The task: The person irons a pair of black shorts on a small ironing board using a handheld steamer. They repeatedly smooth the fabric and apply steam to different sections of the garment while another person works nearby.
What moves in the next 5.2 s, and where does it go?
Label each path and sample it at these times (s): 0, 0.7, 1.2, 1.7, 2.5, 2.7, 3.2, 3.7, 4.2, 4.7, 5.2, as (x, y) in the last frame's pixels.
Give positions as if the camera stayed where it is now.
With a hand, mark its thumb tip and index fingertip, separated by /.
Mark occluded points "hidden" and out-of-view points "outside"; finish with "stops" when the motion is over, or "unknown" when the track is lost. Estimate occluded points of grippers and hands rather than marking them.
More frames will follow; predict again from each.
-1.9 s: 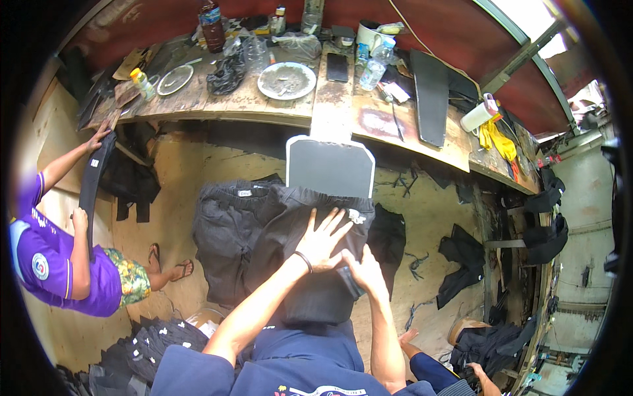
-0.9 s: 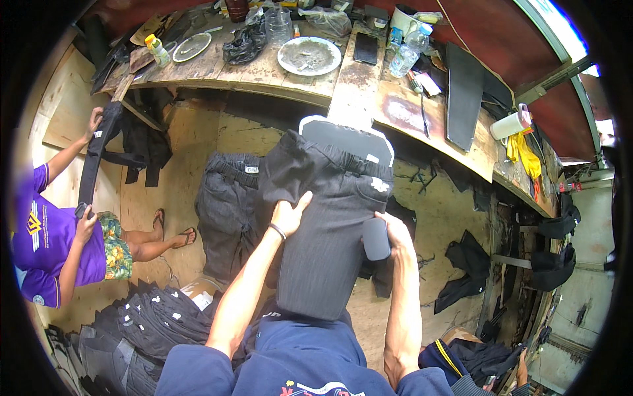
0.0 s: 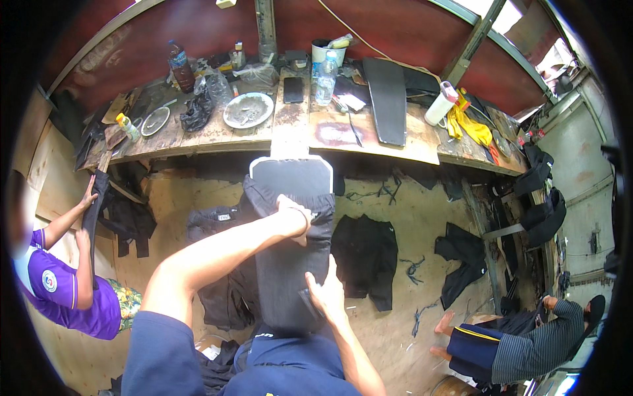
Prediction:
blue-grey handheld steamer block: (312, 305) (278, 278) (287, 287) (283, 308) (296, 310) (304, 270) (290, 304) (324, 242) (245, 282) (283, 217) (325, 174)
black shorts with white logo: (292, 252) (292, 245) (291, 249) (291, 250) (294, 248) (292, 246) (291, 244) (288, 266) (305, 281) (295, 260) (294, 235)
left hand: (306, 244)/(302, 218) (320, 218)/(313, 193) (323, 216)/(309, 196) (321, 216)/(305, 195) (319, 213)/(300, 195) (320, 215)/(300, 197) (321, 213)/(304, 193) (278, 316)/(265, 307) (238, 296)/(235, 292) (266, 222)/(256, 224) (309, 216)/(280, 180)
right hand: (308, 274)/(334, 255) (279, 296)/(277, 266) (292, 309)/(283, 284) (288, 314)/(275, 289) (296, 312)/(291, 288) (302, 301)/(302, 274) (293, 315)/(291, 291) (308, 259)/(330, 235) (245, 298)/(255, 265) (277, 229)/(291, 202) (312, 184)/(335, 166)

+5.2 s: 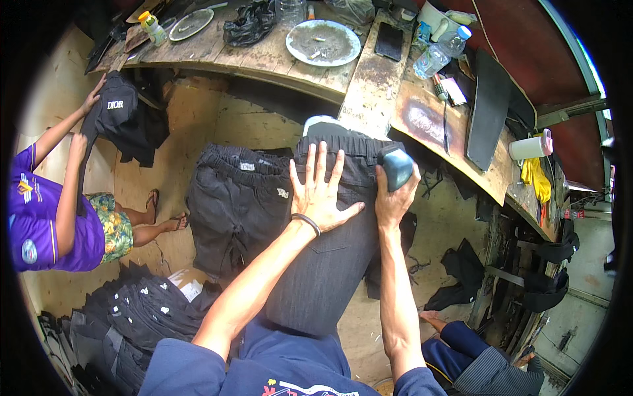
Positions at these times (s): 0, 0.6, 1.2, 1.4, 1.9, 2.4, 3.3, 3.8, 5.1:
blue-grey handheld steamer block: (397, 167) (304, 258) (301, 304) (319, 268) (324, 314) (369, 223) (301, 258) (317, 338) (386, 239)
left hand: (356, 209)/(340, 153) (370, 202)/(373, 152) (370, 199)/(366, 140) (367, 198)/(362, 136) (367, 195)/(359, 133) (367, 196)/(359, 134) (375, 196)/(363, 134) (312, 155)/(294, 135) (355, 237)/(365, 192)
right hand: (376, 173)/(412, 164) (301, 276)/(306, 251) (301, 311)/(300, 283) (311, 308)/(312, 280) (322, 315)/(323, 288) (351, 254)/(371, 232) (290, 283)/(300, 256) (307, 343)/(324, 325) (402, 229)/(399, 226)

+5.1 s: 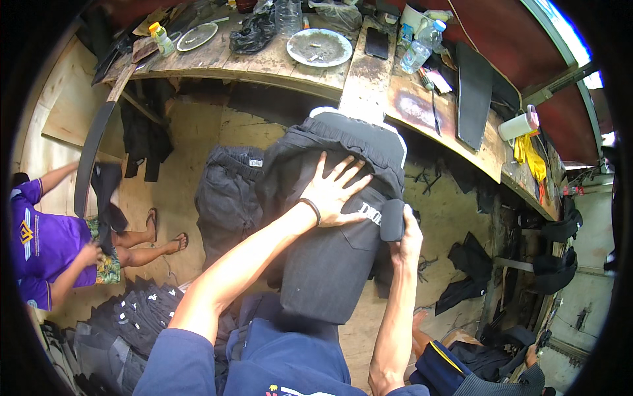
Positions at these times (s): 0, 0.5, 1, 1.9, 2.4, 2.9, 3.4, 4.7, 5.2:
blue-grey handheld steamer block: (393, 220) (316, 259) (296, 260) (321, 264) (310, 318) (335, 273) (345, 270) (242, 273) (372, 209)
black shorts with white logo: (331, 218) (334, 212) (331, 215) (329, 215) (331, 221) (329, 223) (330, 227) (330, 284) (328, 265)
left hand: (363, 219)/(368, 176) (376, 207)/(382, 174) (379, 207)/(364, 178) (384, 197)/(363, 173) (386, 196)/(382, 174) (378, 222)/(360, 195) (379, 222)/(360, 196) (258, 271)/(270, 260) (326, 215)/(286, 207)
right hand: (406, 207)/(404, 207) (306, 258)/(328, 236) (292, 259)/(307, 231) (312, 282)/(325, 253) (300, 320)/(318, 300) (321, 287)/(337, 264) (331, 280)/(352, 262) (231, 291)/(251, 259) (353, 211)/(380, 203)

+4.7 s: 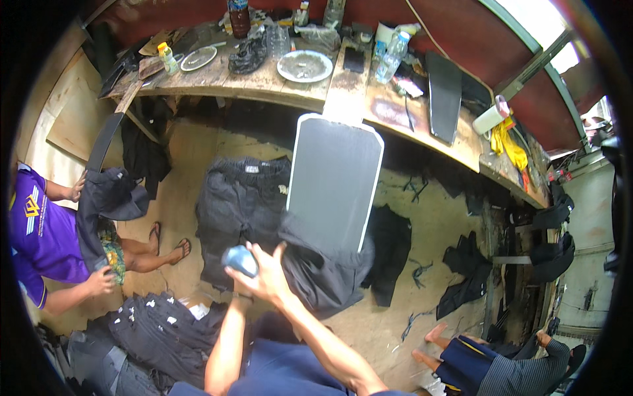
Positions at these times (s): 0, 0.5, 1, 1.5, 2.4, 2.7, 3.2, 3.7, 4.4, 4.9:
blue-grey handheld steamer block: (240, 261) (358, 200) (375, 189) (390, 188) (309, 263) (309, 236) (305, 264) (303, 290) (317, 282) (319, 253)
black shorts with white logo: (324, 275) (323, 262) (330, 247) (333, 219) (337, 221) (340, 219) (333, 229) stops
left hand: (256, 268)/(267, 260) (317, 209)/(280, 207) (321, 188)/(285, 173) (335, 196)/(321, 175) (346, 187)/(329, 158) (344, 194)/(343, 158) (351, 182)/(332, 133) unknown
right hand: (230, 278)/(249, 249) (340, 202)/(365, 194) (353, 191)/(383, 185) (376, 185)/(393, 186) (305, 277)/(307, 245) (307, 251)/(307, 221) (310, 285)/(305, 254) (307, 299)/(297, 267) (319, 292)/(321, 260) (314, 271)/(321, 238)

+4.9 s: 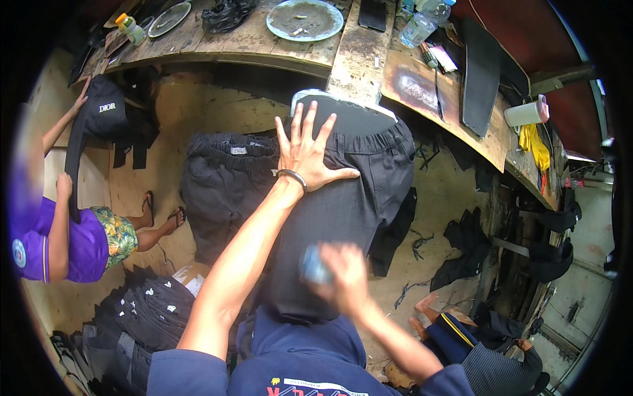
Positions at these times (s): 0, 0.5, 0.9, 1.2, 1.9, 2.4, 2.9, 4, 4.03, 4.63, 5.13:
blue-grey handheld steamer block: (315, 265) (303, 252) (332, 313) (344, 336) (391, 325) (367, 303) (338, 334) (338, 320) (343, 315) (363, 268) (309, 294)
black shorts with white logo: (331, 218) (336, 214) (332, 225) (324, 269) (385, 300) (393, 235) stops
black shorts with white logo: (226, 190) (226, 190) (226, 190) (226, 190) (226, 190) (226, 190) (233, 226) (302, 244) (304, 242) (314, 223) (325, 229)
left hand: (354, 175)/(333, 113) (360, 175)/(337, 112) (322, 154)/(288, 116) (286, 271)/(281, 249) (370, 298)/(380, 269) (257, 184)/(253, 174) (269, 267)/(269, 258) (341, 272)/(348, 237) (344, 266)/(351, 230) (359, 217)/(350, 197) (355, 193)/(369, 178)
right hand: (309, 281)/(318, 251) (299, 265)/(308, 239) (319, 317)/(338, 298) (331, 337)/(366, 302) (394, 319)/(410, 305) (371, 297)/(376, 295) (337, 318)/(340, 314) (336, 290)/(352, 276) (339, 284)/(351, 270) (355, 232)/(365, 222) (287, 299)/(302, 273)

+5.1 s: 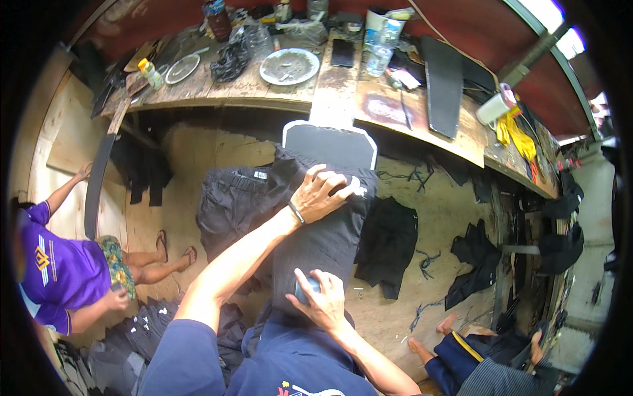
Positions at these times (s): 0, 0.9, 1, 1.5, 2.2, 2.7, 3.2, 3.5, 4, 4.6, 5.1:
blue-grey handheld steamer block: (307, 289) (300, 280) (290, 311) (298, 286) (308, 298) (292, 316) (335, 256) (261, 264) (318, 197) (366, 150) (295, 241)
black shorts with white logo: (318, 233) (315, 229) (313, 228) (319, 227) (320, 224) (317, 228) (309, 263) (325, 265) (320, 247) (318, 207) (327, 204)
left hand: (342, 201)/(350, 184) (346, 189)/(337, 175) (346, 188)/(335, 174) (345, 187)/(333, 173) (344, 188)/(330, 172) (348, 186)/(334, 167) (289, 316)/(277, 302) (258, 284)/(253, 274) (298, 192)/(285, 195) (347, 174)/(324, 129) (350, 174)/(341, 135)
right hand: (288, 296)/(298, 267) (307, 297)/(301, 267) (298, 314)/(284, 285) (302, 293)/(295, 263) (307, 305)/(311, 278) (287, 320)/(297, 291) (314, 268)/(342, 240) (257, 277)/(272, 247) (306, 208)/(329, 183) (351, 155)/(381, 139) (298, 257)/(295, 230)

